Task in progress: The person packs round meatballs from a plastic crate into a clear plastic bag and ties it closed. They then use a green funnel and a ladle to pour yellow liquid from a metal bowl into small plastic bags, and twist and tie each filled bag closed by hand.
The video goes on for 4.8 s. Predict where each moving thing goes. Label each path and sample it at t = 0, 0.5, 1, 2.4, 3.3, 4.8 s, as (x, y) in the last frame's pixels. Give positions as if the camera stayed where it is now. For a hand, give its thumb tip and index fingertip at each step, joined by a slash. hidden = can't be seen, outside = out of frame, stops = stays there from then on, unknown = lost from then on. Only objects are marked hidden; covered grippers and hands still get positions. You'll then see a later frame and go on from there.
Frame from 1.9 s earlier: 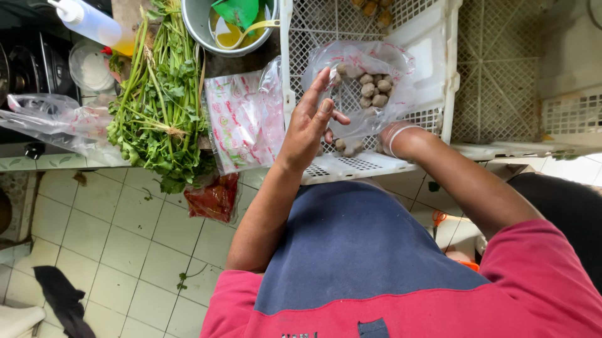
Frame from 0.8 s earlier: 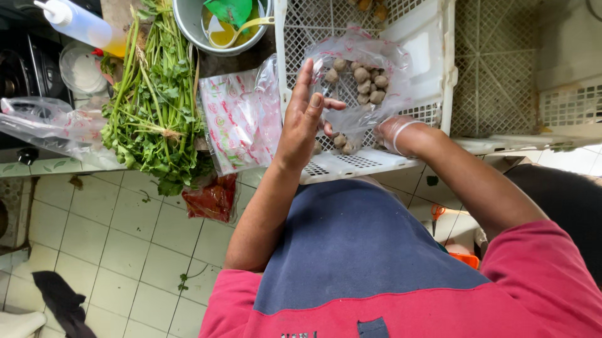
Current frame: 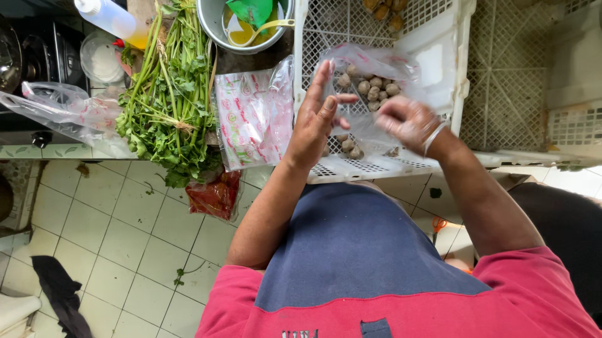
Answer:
clear plastic bag of meatballs: (373, 89) (370, 78) (363, 79) (362, 77) (371, 79) (367, 78)
left hand: (333, 98)/(325, 63) (339, 101)/(336, 68) (337, 96)/(335, 66) (333, 95)/(333, 66) (329, 95)/(328, 64) (327, 93)/(337, 67)
right hand: (377, 122)/(378, 120) (329, 127)/(333, 129) (363, 102)/(358, 89) (361, 85)/(370, 57) (429, 47)/(435, 27) (359, 124)/(360, 120)

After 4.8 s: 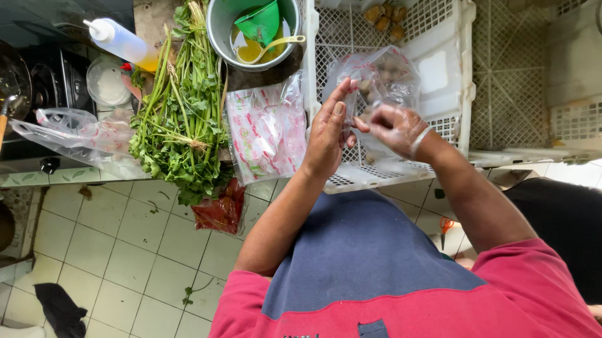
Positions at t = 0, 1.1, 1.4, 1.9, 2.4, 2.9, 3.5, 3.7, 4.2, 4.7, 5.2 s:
clear plastic bag of meatballs: (378, 89) (370, 89) (372, 90) (373, 86) (379, 81) (387, 78) (401, 80) (382, 81) (382, 74) (383, 76) (382, 87)
left hand: (340, 105)/(347, 79) (335, 101)/(344, 78) (335, 100)/(344, 76) (337, 98)/(345, 75) (335, 96)/(346, 74) (373, 106)/(354, 66) (370, 80)/(365, 92) (354, 102)/(358, 110) (354, 98)/(356, 103) (357, 88)/(366, 87) (356, 86)/(367, 81)
right hand: (369, 132)/(369, 129) (377, 91)/(376, 80) (344, 169)/(337, 164) (328, 163)/(328, 157) (367, 112)/(363, 116) (420, 72)/(432, 33) (418, 108)/(426, 107) (385, 168)/(385, 160) (373, 123)/(371, 123) (388, 111)/(378, 94) (408, 140)/(406, 132)

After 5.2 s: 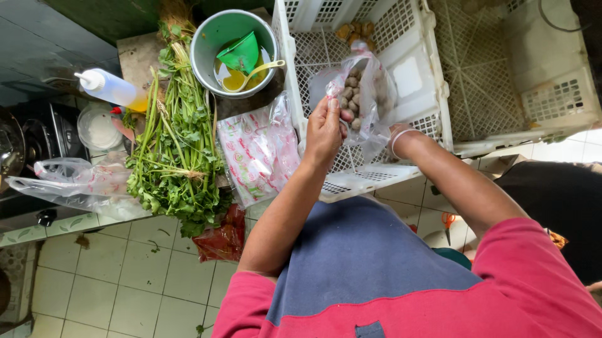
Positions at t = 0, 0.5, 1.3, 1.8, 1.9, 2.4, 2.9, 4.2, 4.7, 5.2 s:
clear plastic bag of meatballs: (359, 99) (361, 104) (359, 118) stops
small clear plastic bag: hidden hidden hidden hidden hidden hidden hidden (308, 234) (299, 268) (344, 275)
left hand: (335, 101)/(345, 95) (344, 97)/(353, 91) (355, 118)/(348, 92) (388, 197)/(385, 186) (385, 191)/(378, 175) (381, 157)/(379, 161) (374, 164)/(370, 164) (295, 230)/(305, 230) (285, 255)/(292, 256) (347, 280)/(343, 277)
right hand: (393, 145)/(390, 137) (395, 141)/(395, 136) (474, 118)/(478, 109) (465, 126)/(472, 118) (463, 127)/(469, 121) (463, 131)/(469, 124) (460, 127)/(468, 123) (411, 196)/(409, 192) (397, 232)/(398, 230) (395, 222)/(394, 215)

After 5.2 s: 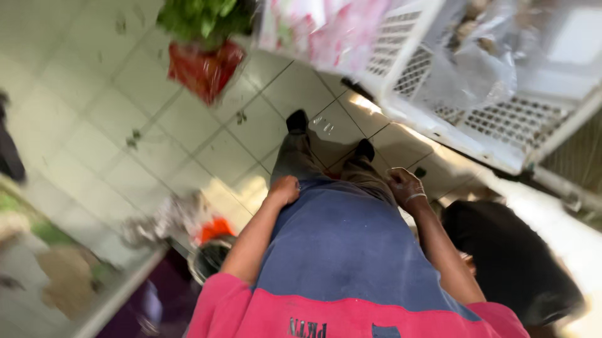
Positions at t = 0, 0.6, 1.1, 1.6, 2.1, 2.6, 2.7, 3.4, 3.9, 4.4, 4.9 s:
small clear plastic bag: (304, 185) (332, 213) (336, 215) (332, 209) (334, 209) (339, 209) (337, 202) (294, 83) (239, 75) (255, 56) (277, 58)
small clear plastic bag: hidden (353, 108) (358, 107) (351, 125) (341, 151) (410, 146) (412, 145) hidden hidden hidden hidden
small clear plastic bag: (323, 125) (323, 125) (323, 125) (317, 134) (337, 168) (408, 145) (410, 145) hidden hidden hidden hidden
left hand: (302, 191)/(301, 185) (333, 211)/(334, 216) (329, 212)/(329, 216) (327, 208)/(325, 211) (327, 177)/(328, 177) (335, 211)/(336, 210) (328, 197)/(332, 191) (299, 88)/(308, 98) (249, 77)/(257, 90) (267, 69)/(269, 75) (288, 63)/(292, 76)
right hand: (386, 176)/(389, 170) (373, 146)/(377, 145) (360, 114)/(371, 100) (323, 138)/(321, 131) (349, 161)/(347, 154) (410, 137)/(415, 155) (421, 140)/(421, 136) (425, 104)/(434, 94) (427, 94)/(438, 84) (433, 103)/(444, 97) (437, 109)/(445, 104)

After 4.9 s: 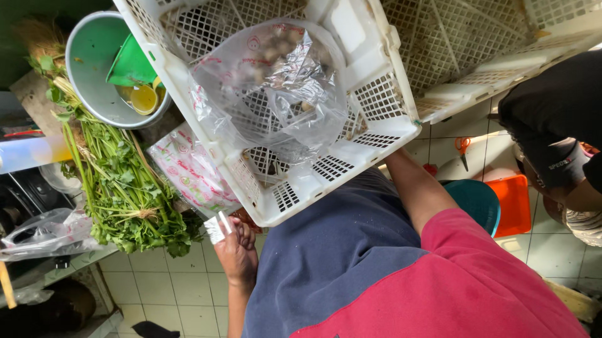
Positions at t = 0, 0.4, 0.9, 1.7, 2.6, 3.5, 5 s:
small clear plastic bag: (218, 227) (198, 223) (194, 226) (329, 136) (259, 168) (200, 181) (213, 168)
left hand: (226, 221)/(236, 222) (213, 216)/(222, 212) (217, 201)/(212, 199) (335, 130)/(334, 119) (241, 173)/(243, 193) (184, 185)/(189, 186) (202, 186)/(192, 176)
right hand: (351, 114)/(352, 105) (366, 129)/(367, 121) (455, 129)/(460, 126) (359, 120)/(351, 117) (290, 121)/(299, 117) (225, 160)/(223, 142) (233, 161)/(228, 151)

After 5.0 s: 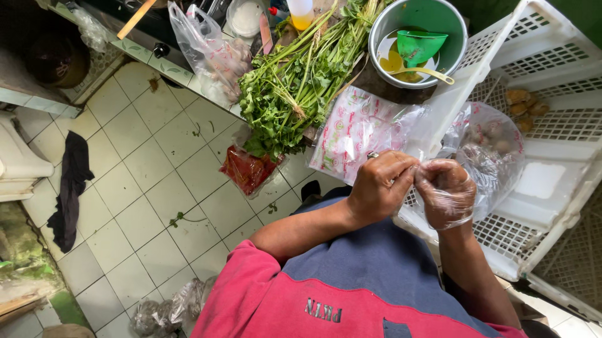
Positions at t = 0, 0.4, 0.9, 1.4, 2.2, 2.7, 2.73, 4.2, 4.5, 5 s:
small clear plastic bag: (416, 169) (427, 170) (421, 200) (384, 177) (420, 105) (389, 100) (389, 101) (360, 66) (369, 62) (390, 46)
green plastic funnel: (419, 46) (419, 46) (419, 46) (419, 46) (419, 46) (419, 46) (419, 46) (429, 38) (438, 36) (457, 24)
left hand: (411, 172)/(415, 161) (426, 172)/(428, 168) (412, 187)/(411, 192) (380, 175)/(376, 167) (421, 122)/(424, 94) (388, 106)/(398, 89) (386, 107)/(397, 91) (370, 71)/(367, 64) (378, 67)/(377, 57) (395, 51)/(394, 44)
right hand: (416, 175)/(427, 169) (432, 171)/(439, 167) (441, 204)/(428, 205) (389, 189)/(381, 200) (435, 89)/(443, 86) (385, 117)/(389, 100) (380, 118)/(386, 102) (413, 71)/(418, 71) (427, 64)/(433, 65) (450, 57)/(453, 59)

